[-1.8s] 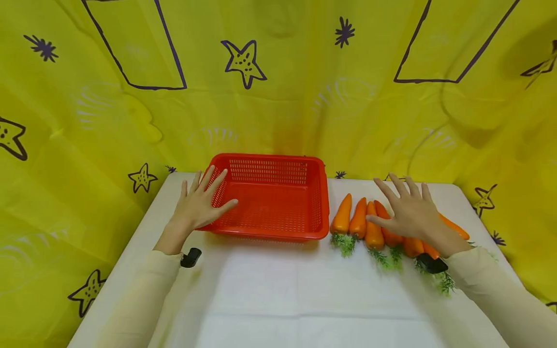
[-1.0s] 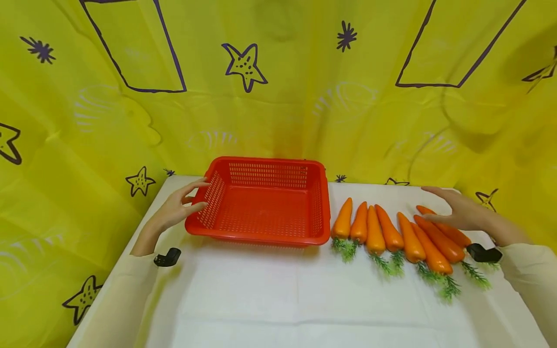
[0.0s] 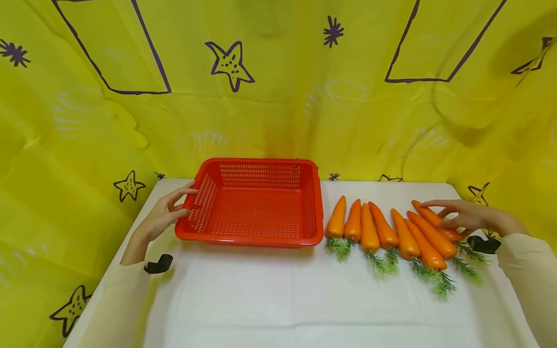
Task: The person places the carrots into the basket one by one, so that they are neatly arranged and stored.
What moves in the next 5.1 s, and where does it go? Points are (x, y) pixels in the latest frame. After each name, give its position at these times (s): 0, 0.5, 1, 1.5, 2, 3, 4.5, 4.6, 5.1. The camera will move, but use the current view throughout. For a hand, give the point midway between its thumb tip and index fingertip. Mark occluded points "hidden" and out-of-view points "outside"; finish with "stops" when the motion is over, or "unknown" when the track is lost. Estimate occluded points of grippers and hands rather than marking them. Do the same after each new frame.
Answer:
orange carrot with green leaves: (438, 222) (438, 220) (442, 205) (427, 184) (370, 169) (237, 192) (219, 208) (220, 208) (223, 206)
right hand: (430, 216) (434, 212) (439, 197) (427, 175) (368, 160) (235, 185) (218, 200) (220, 200) (232, 196)

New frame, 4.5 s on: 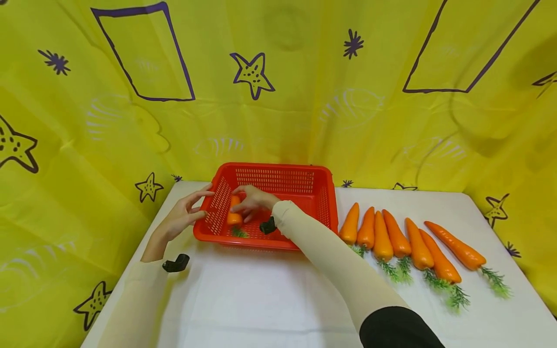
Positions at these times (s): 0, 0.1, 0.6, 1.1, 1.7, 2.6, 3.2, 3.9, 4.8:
right hand: (234, 203) (236, 203) (248, 199) (290, 187) (378, 191) (453, 218) (452, 238) (451, 239) (452, 226)

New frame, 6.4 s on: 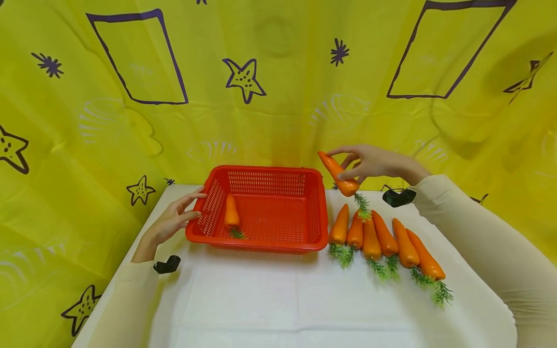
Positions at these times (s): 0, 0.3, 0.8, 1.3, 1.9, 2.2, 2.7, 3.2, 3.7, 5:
orange carrot with green leaves: (339, 174) (307, 176) (266, 191) (249, 205) (240, 211) stops
right hand: (336, 167) (303, 169) (262, 183) (245, 199) (238, 205) (236, 206) (235, 206) (237, 206) (248, 204) (362, 192)

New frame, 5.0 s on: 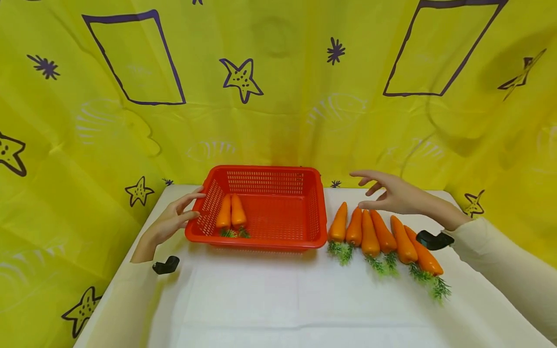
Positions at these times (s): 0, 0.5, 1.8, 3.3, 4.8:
orange carrot with green leaves: (424, 254) (424, 254) (424, 252) (434, 242) (371, 188)
right hand: (360, 190) (396, 203) (421, 243) (430, 233) (368, 180)

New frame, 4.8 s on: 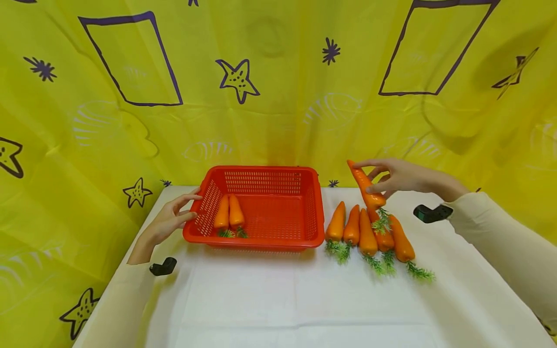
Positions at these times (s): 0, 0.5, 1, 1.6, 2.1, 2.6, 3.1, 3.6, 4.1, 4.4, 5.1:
orange carrot with green leaves: (367, 187) (319, 184) (281, 194) (259, 206) (252, 211) stops
right hand: (364, 179) (315, 175) (277, 188) (255, 199) (249, 205) (245, 207) (244, 209) (244, 209) (248, 210) (259, 206) (325, 193)

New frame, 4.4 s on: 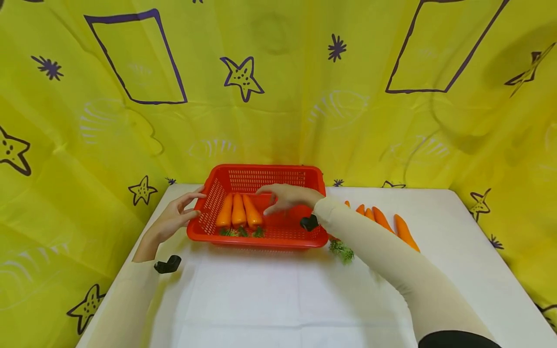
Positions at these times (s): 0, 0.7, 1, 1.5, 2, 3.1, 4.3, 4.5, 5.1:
orange carrot with green leaves: (406, 236) (406, 236) (406, 236) (406, 236) (406, 236) (408, 242) (410, 241) (414, 234) (415, 218)
right hand: (263, 205) (330, 193) (361, 198) (400, 209) (406, 226) (406, 232) (409, 231) (412, 226) (414, 211)

